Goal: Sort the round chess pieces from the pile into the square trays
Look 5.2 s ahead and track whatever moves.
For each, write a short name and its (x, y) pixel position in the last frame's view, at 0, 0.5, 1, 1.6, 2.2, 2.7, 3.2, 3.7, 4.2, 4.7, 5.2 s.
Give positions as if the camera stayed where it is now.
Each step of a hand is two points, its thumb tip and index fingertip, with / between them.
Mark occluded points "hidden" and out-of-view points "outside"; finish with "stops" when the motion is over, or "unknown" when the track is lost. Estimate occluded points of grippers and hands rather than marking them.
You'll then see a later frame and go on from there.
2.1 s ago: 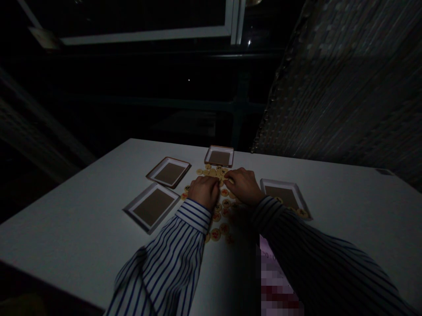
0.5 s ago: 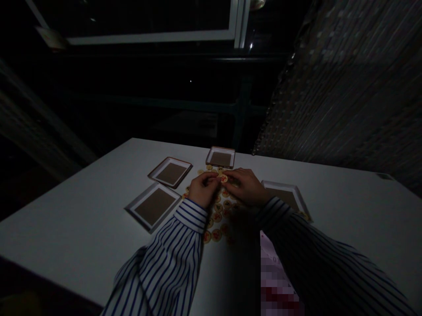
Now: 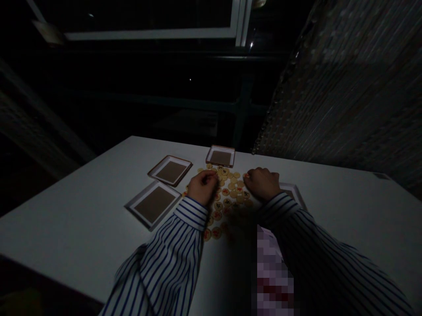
round wooden chess piece with black character: hidden hidden hidden (245, 195) (244, 194) (242, 191) (246, 187) (262, 174) (283, 192) (285, 199) (283, 198)
left hand: (217, 176)/(216, 174) (217, 178)/(216, 175) (224, 185)/(225, 182) (234, 194)/(235, 187) (244, 199)/(243, 192) (242, 195)/(241, 186) (247, 192)/(242, 182) (266, 177)/(257, 169) (287, 194)/(275, 188) (292, 204)/(279, 198) (293, 205)/(279, 197)
right hand: (246, 177)/(250, 179) (250, 182)/(247, 180) (252, 207)/(249, 201) (251, 198)/(246, 198) (248, 196)/(244, 197) (261, 185)/(255, 187) (279, 189)/(270, 187) (297, 188)/(284, 182) (305, 185)/(292, 179) (290, 197)/(281, 197) (287, 195)/(279, 196)

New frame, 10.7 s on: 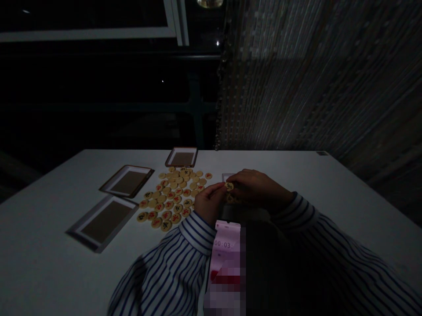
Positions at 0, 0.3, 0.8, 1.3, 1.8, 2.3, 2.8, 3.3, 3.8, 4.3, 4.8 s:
round wooden chess piece with black character: (229, 186) (232, 185) (244, 184) (244, 189) (244, 190) stops
left hand: (228, 188)/(227, 185) (228, 188)/(227, 185) (224, 196)/(225, 187) (226, 199)/(227, 189) (226, 200)/(228, 190) (226, 201)/(228, 190) (226, 201)/(229, 190) (226, 201)/(230, 191) (226, 201)/(229, 191) (227, 201)/(230, 191) (214, 184)/(213, 177)
right hand: (231, 191)/(226, 184) (234, 189)/(230, 183) (245, 188)/(245, 183) (246, 191)/(246, 190) (247, 191)/(248, 192) (250, 192)/(249, 194) (250, 192)/(250, 194) (248, 190)/(247, 192) (244, 192)/(238, 192) (244, 192)/(238, 192) (248, 170)/(241, 166)

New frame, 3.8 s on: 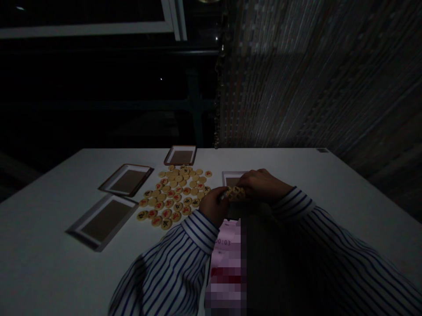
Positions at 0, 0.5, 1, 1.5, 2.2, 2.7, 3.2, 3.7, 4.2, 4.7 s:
left hand: (226, 198)/(229, 188) (227, 199)/(230, 189) (214, 182)/(213, 175) (194, 166)/(193, 161) (201, 187)/(198, 182) (208, 194)/(205, 186) (208, 194)/(207, 187) (209, 196)/(207, 186) (211, 192)/(207, 184) (212, 188)/(210, 179)
right hand: (244, 189)/(238, 189) (244, 189)/(238, 190) (248, 168)/(241, 163) (255, 160)/(247, 156) (230, 167)/(226, 160) (221, 179)/(217, 172) stops

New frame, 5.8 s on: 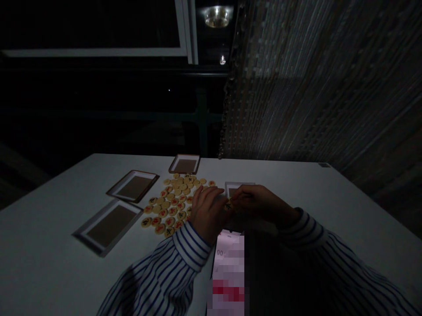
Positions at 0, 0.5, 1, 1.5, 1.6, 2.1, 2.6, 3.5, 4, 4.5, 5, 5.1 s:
round wooden chess piece with black character: (229, 206) (230, 206) (230, 198) (229, 198) (230, 199) (229, 198) (228, 199) (228, 197) (240, 190) (251, 191) (254, 196) (254, 196)
left hand: (230, 208)/(228, 201) (230, 209)/(230, 200) (229, 205)/(228, 195) (229, 203)/(228, 196) (229, 202)/(229, 196) (227, 201)/(227, 195) (227, 200)/(227, 196) (225, 199)/(224, 194) (227, 206)/(228, 200) (228, 213)/(230, 209) stops
right hand: (234, 204)/(233, 202) (234, 205)/(233, 203) (234, 198)/(233, 196) (234, 199)/(232, 196) (234, 199)/(232, 196) (232, 202)/(229, 197) (232, 200)/(229, 197) (229, 206)/(224, 195) (241, 196)/(237, 187) (253, 196)/(249, 191) (256, 200)/(252, 194) (256, 200)/(252, 195)

